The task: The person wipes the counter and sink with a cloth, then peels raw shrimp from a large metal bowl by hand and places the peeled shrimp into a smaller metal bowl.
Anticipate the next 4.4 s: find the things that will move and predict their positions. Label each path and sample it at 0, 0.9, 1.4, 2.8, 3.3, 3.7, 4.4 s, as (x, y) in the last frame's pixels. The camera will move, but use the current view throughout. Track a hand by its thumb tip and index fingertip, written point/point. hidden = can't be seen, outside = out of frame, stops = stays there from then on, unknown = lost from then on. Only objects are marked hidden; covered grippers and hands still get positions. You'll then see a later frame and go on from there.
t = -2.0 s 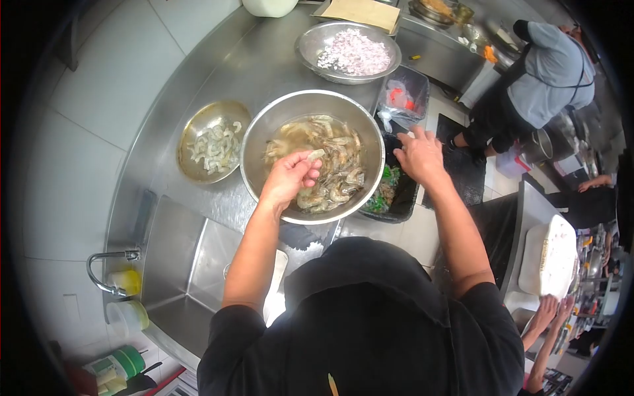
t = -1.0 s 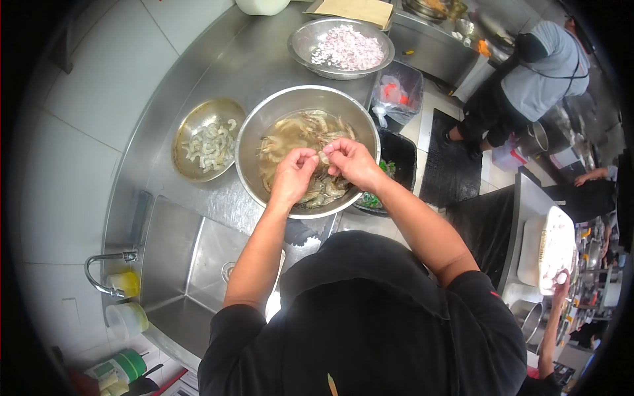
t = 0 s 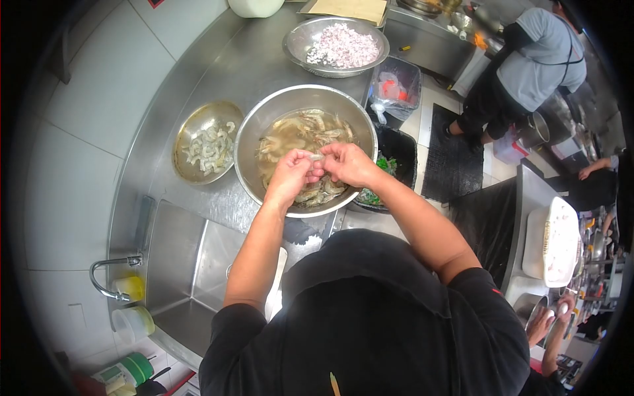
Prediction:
raw shrimp: hidden hidden (327, 122) (286, 142) (313, 144) (316, 154) (314, 157)
left hand: (310, 160)/(315, 157) (289, 158)/(281, 146) (289, 149)/(287, 142) (282, 143)/(285, 143) (306, 149)/(310, 145) (315, 156)/(319, 154) (314, 153)/(318, 153)
right hand: (326, 163)/(320, 160) (339, 135)/(334, 132) (326, 134)/(318, 123) (371, 118)/(370, 115) (332, 151)/(323, 134) (320, 155)/(318, 150) (320, 155)/(323, 151)

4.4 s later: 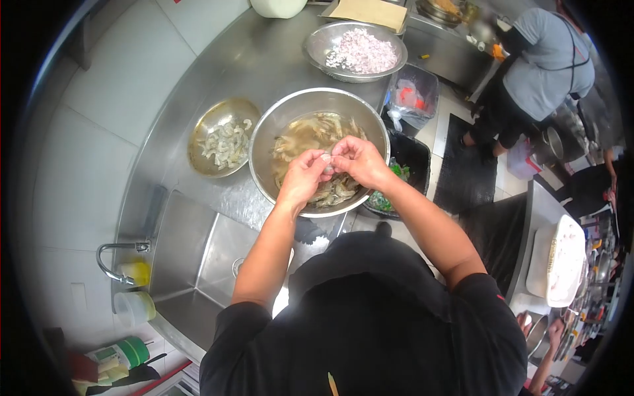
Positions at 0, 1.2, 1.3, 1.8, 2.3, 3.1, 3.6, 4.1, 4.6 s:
raw shrimp: (327, 159) (288, 147) hidden hidden hidden hidden hidden hidden hidden
raw shrimp: hidden hidden hidden hidden (317, 148) (289, 143) (327, 159) stops
left hand: (326, 155)/(331, 156) (294, 151)/(293, 147) (254, 134)/(252, 131) (314, 181)/(302, 178) (319, 152)/(316, 141) (283, 143)/(285, 136) (327, 160)/(327, 157) (324, 157)/(326, 157) (318, 158)/(318, 152)
right hand: (333, 158)/(336, 154) (383, 122)/(379, 117) (403, 118)/(404, 109) (358, 156)/(360, 141) (329, 158)/(323, 136) (418, 125)/(417, 123) (333, 164)/(333, 159) (335, 161)/(326, 147) (333, 155)/(329, 149)

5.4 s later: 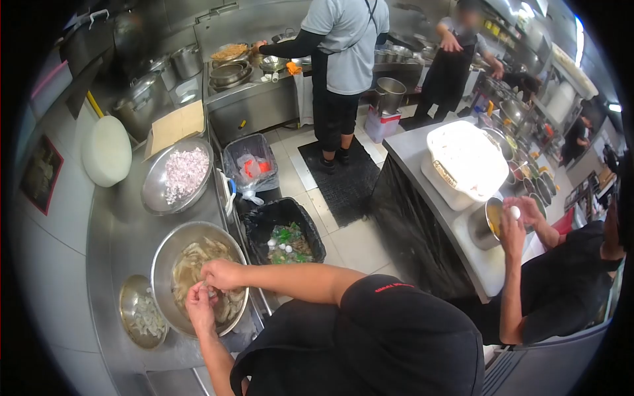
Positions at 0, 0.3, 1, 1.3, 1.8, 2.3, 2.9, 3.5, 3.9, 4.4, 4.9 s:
raw shrimp: (208, 287) (205, 285) (196, 290) (191, 292) hidden hidden hidden hidden hidden hidden hidden
raw shrimp: hidden hidden hidden hidden hidden hidden (196, 287) (169, 290) (194, 291) (209, 293) (209, 290)
left hand: (202, 285)/(205, 283) (200, 287)/(202, 284) (200, 288)/(197, 285) (198, 291)/(192, 286) (158, 295)/(154, 289) (195, 295)/(190, 288) (197, 291)/(189, 284) (171, 294)/(164, 288) (191, 298)/(190, 292) (210, 295)/(210, 290) (204, 295)/(203, 289)
right hand: (210, 280)/(208, 281) (213, 286)/(214, 288) (255, 214)/(260, 197) (224, 262)/(218, 249) (221, 268)/(220, 263) (220, 269)/(217, 260) (204, 288)/(198, 280) (214, 234)/(214, 232) (215, 271)/(207, 264) (212, 291)/(208, 286) (207, 281)/(206, 284)

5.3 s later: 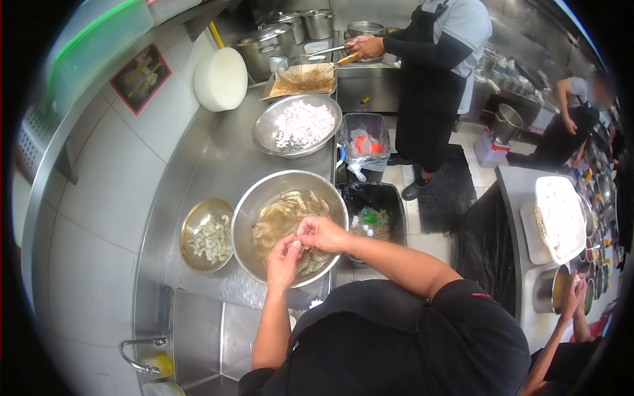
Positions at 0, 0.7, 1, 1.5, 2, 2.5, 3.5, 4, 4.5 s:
raw shrimp: (298, 243) (299, 243) (295, 242) (285, 243) (276, 244) hidden hidden hidden hidden
raw shrimp: hidden hidden hidden hidden hidden hidden (296, 231) (253, 221) (301, 236)
left hand: (295, 242)/(298, 238) (296, 244)/(299, 242) (289, 242)/(292, 237) (279, 240)/(281, 235) (265, 238)/(264, 234) (282, 233)/(280, 229) (298, 230)/(299, 232) (253, 220)/(255, 217) (300, 235)/(304, 233)
right hand: (299, 238)/(300, 236) (302, 243)/(296, 235) (303, 244)/(299, 244) (333, 193)/(324, 187) (329, 217)/(328, 208) (319, 236)/(318, 230) (304, 237)/(309, 228) (358, 191)/(361, 188) (309, 242)/(307, 234)

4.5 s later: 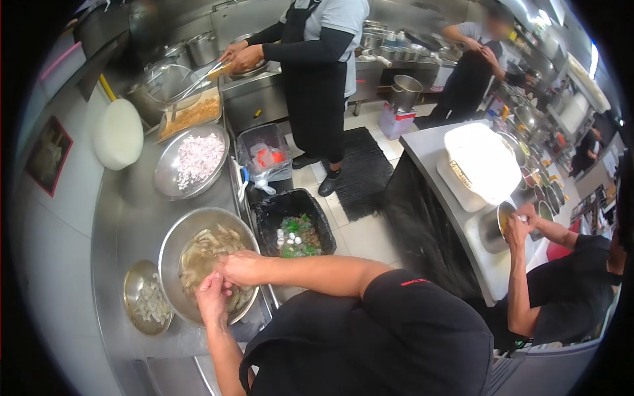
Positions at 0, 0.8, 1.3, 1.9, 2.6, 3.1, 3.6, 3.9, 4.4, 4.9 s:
raw shrimp: (219, 273) (213, 273) (216, 270) (220, 274) (185, 287) hidden hidden hidden hidden hidden
raw shrimp: hidden hidden hidden hidden hidden hidden (201, 266) (207, 267) (202, 272) (212, 272)
left hand: (217, 273)/(222, 269) (214, 275)/(212, 275) (211, 274)/(216, 272) (219, 274)/(222, 272) (182, 282)/(179, 282) (190, 280)/(189, 277) (199, 262)/(202, 264) (205, 271)/(203, 265) (202, 274)/(206, 274) (209, 272)/(217, 270)
right hand: (227, 277)/(223, 269) (218, 274)/(218, 268) (224, 258)/(218, 256) (223, 276)/(215, 270) (230, 227)/(225, 227) (232, 243)/(228, 229) (212, 275)/(214, 262) (214, 268)/(214, 264) (220, 238)/(219, 236) (217, 272)/(211, 266)

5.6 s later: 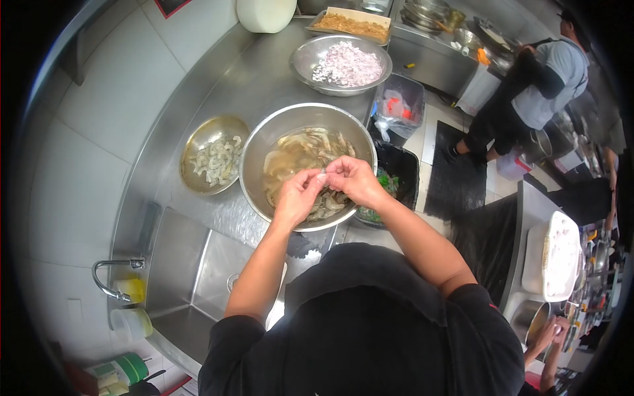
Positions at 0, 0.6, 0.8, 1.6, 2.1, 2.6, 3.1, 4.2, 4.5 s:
left hand: (322, 179)/(321, 175) (324, 178)/(329, 180) (319, 177)/(324, 181) (313, 178)/(317, 172) (211, 143)/(206, 140) (294, 170)/(292, 170) (316, 162)/(316, 156) (322, 168)/(328, 169) (323, 168)/(329, 169)
right hand: (327, 175)/(326, 173) (331, 181)/(330, 175) (330, 184)/(328, 178) (330, 181)/(328, 177) (405, 141)/(405, 131) (342, 176)/(344, 163) (327, 169)/(323, 159) (329, 175)/(330, 167) (334, 167)/(331, 161)

